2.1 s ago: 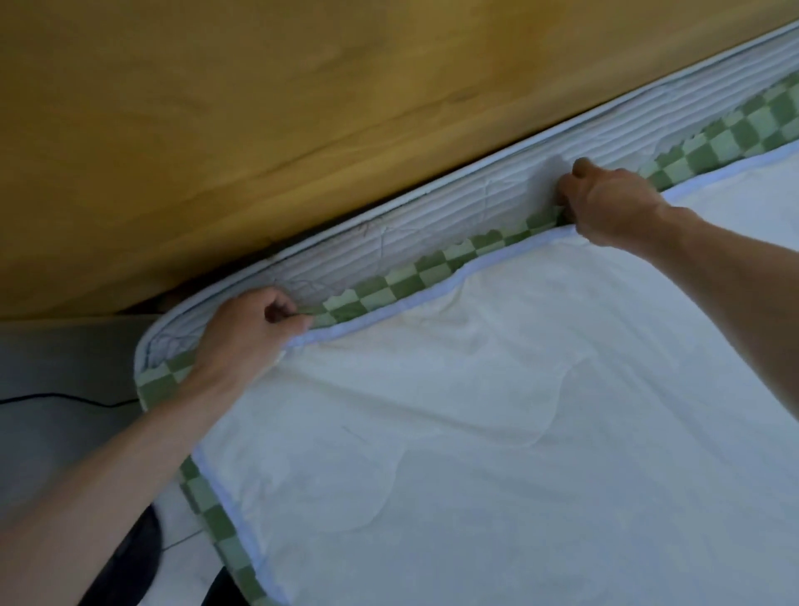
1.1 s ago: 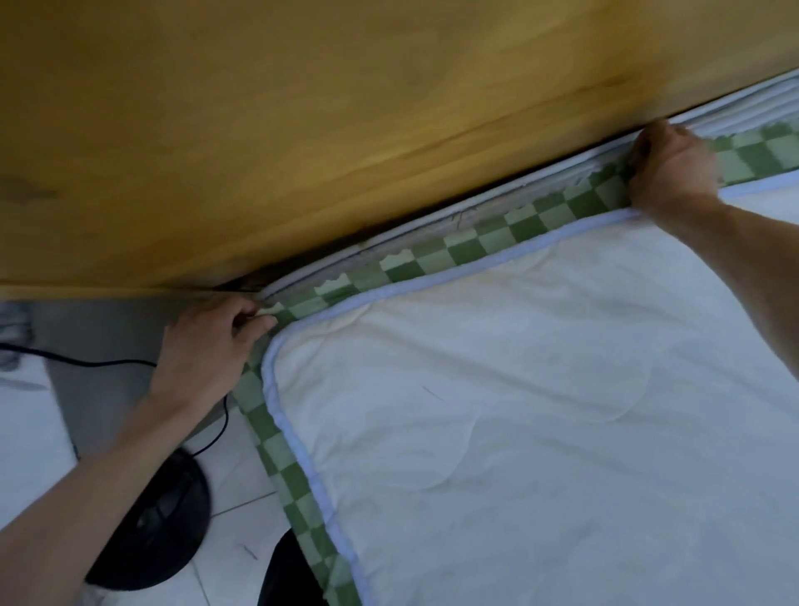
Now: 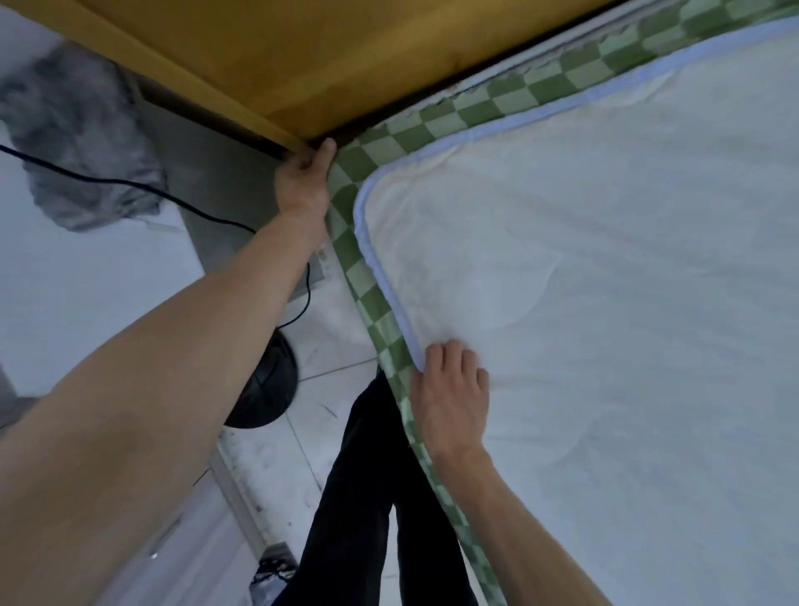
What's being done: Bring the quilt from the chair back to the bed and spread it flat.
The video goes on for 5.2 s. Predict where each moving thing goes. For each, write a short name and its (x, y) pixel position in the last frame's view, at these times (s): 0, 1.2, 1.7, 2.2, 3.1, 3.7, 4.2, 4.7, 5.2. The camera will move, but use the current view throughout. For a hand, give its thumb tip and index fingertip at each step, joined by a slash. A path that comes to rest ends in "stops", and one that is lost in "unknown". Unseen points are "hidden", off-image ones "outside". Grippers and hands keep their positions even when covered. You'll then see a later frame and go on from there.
white quilted pad with blue trim: (612, 300) (589, 310) (652, 409) (644, 406) (620, 443) (658, 534) outside outside outside
green checkered sheet: (387, 144) (342, 271) stops
left hand: (332, 140)/(335, 162) (277, 212)/(272, 202) (418, 173)/(403, 168) (401, 171)/(390, 146) (400, 395)/(418, 399) (465, 542)/(494, 543) outside outside outside
right hand: (421, 389)/(431, 384) (398, 375)/(391, 374) (478, 540)/(479, 521) (462, 528)/(466, 510) (495, 572)/(492, 572) outside outside outside outside

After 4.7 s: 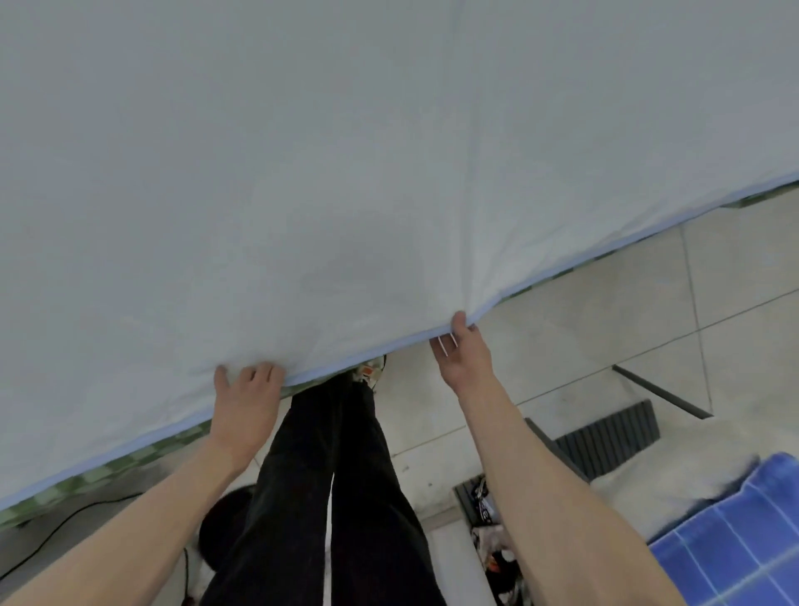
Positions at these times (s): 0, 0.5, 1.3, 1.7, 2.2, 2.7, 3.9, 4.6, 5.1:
white quilted pad with blue trim: (337, 162) (414, 133) (627, 28) outside outside outside (302, 36) stops
left hand: (246, 404)/(260, 389) (438, 336)/(442, 302) (626, 275)/(618, 243) (713, 212)/(702, 181) outside/(796, 152) outside outside unknown
right hand: (451, 314)/(447, 312) (523, 280)/(516, 277) (735, 185)/(695, 192) outside/(769, 162) outside outside outside unknown

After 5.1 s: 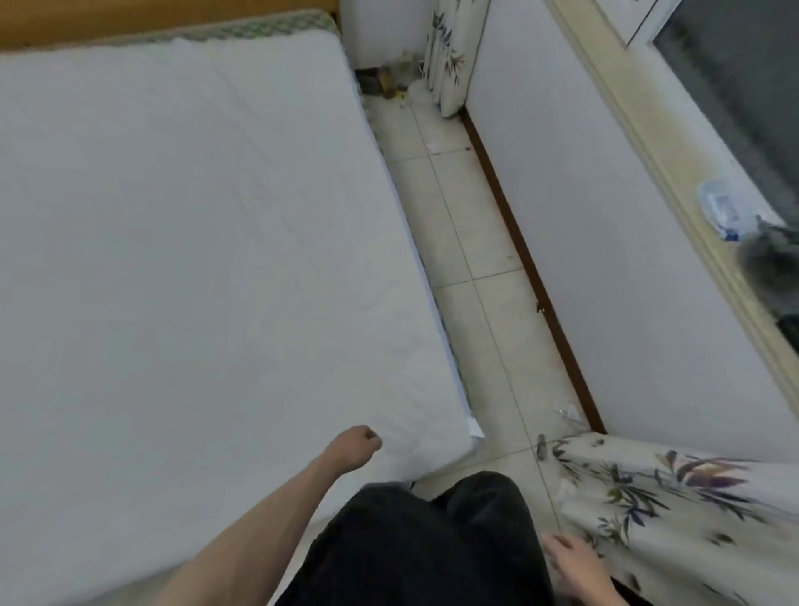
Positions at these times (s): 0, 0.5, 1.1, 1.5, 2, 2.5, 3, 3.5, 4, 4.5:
white quilted pad with blue trim: (175, 287) (175, 287) (175, 287) (175, 287) (175, 287) (175, 287) (274, 96) (273, 79) (289, 97) (297, 101)
left hand: (376, 442)/(372, 452) (487, 359)/(489, 371) (447, 290)/(451, 296) (394, 94)/(396, 106) (373, 82)/(377, 85) (336, 17)/(340, 20) (343, 67)/(348, 74) (341, 58)/(343, 67) (360, 62)/(360, 65) (359, 65)/(363, 63)
right hand: (538, 536)/(539, 544) (598, 327)/(601, 334) (529, 176)/(532, 184) (533, 100)/(538, 111) outside outside (319, 38)/(324, 38) (328, 21)/(336, 24) (335, 30)/(336, 31) (341, 33)/(343, 40)

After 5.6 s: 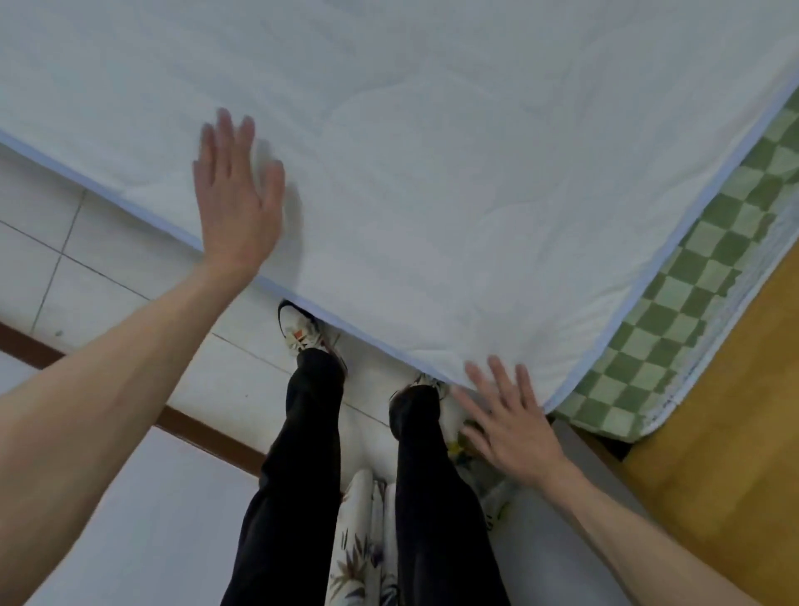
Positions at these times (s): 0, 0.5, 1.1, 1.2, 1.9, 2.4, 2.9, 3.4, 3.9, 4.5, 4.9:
white quilted pad with blue trim: (412, 150) (307, 97) outside outside outside outside outside outside outside outside outside
left hand: (273, 162)/(245, 125) (352, 375)/(386, 352) (64, 46)/(29, 3) (97, 119)/(61, 71) outside outside outside outside outside outside outside
right hand: (468, 422)/(460, 379) (427, 20)/outside (182, 112)/(164, 58) outside outside outside outside outside outside outside outside

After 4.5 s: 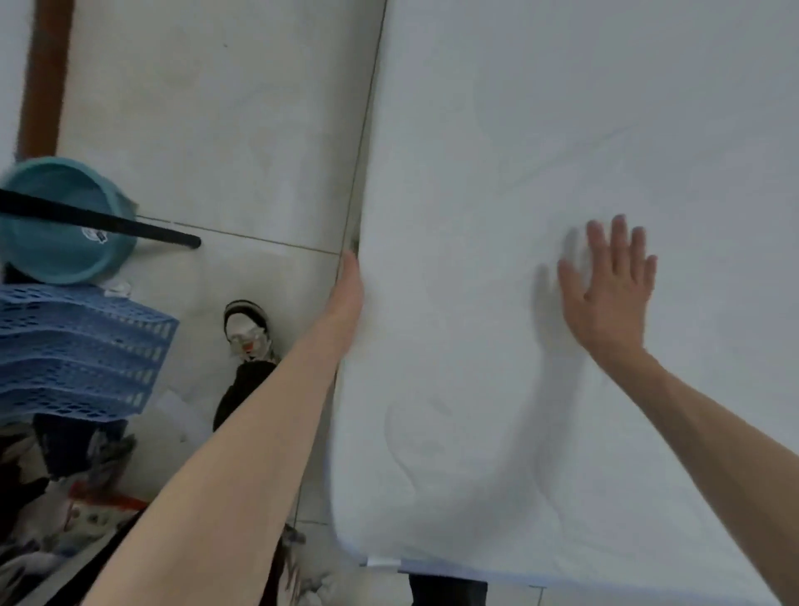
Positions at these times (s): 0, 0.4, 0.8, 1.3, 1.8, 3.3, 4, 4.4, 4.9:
white quilted pad with blue trim: (587, 275) (563, 174) (638, 61) outside outside outside outside outside outside
left hand: (343, 250)/(367, 271) (314, 159)/(320, 184) (415, 1)/(407, 48) outside outside outside outside outside outside
right hand: (566, 263)/(593, 229) (389, 150)/(430, 115) (499, 114)/(536, 86) outside outside outside outside outside outside

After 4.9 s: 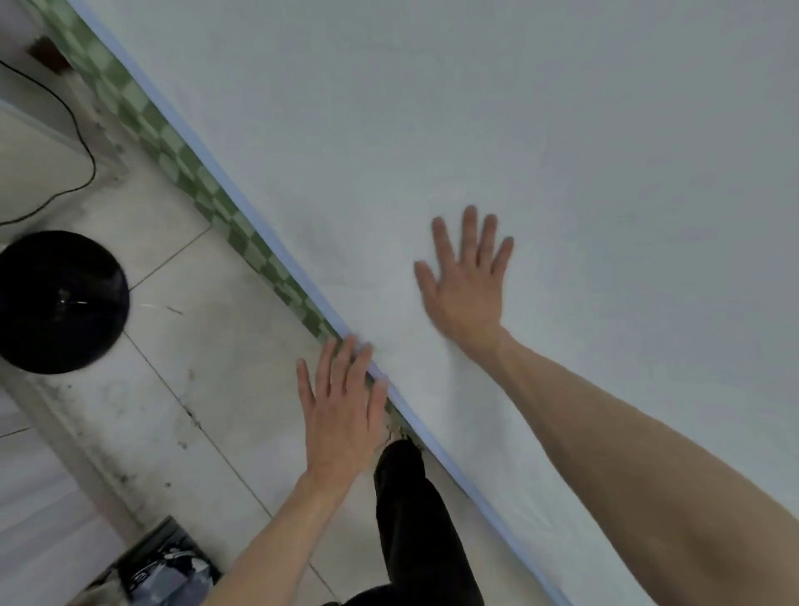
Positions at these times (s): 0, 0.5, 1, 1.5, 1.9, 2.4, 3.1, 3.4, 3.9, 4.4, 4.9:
white quilted pad with blue trim: (524, 212) (427, 63) outside outside outside outside outside outside outside outside outside
left hand: (376, 377)/(362, 348) (287, 129)/(279, 88) outside outside outside outside outside outside outside outside outside
right hand: (425, 264)/(447, 224) (454, 133)/(477, 105) (157, 57)/(170, 18) outside outside outside outside outside outside outside outside

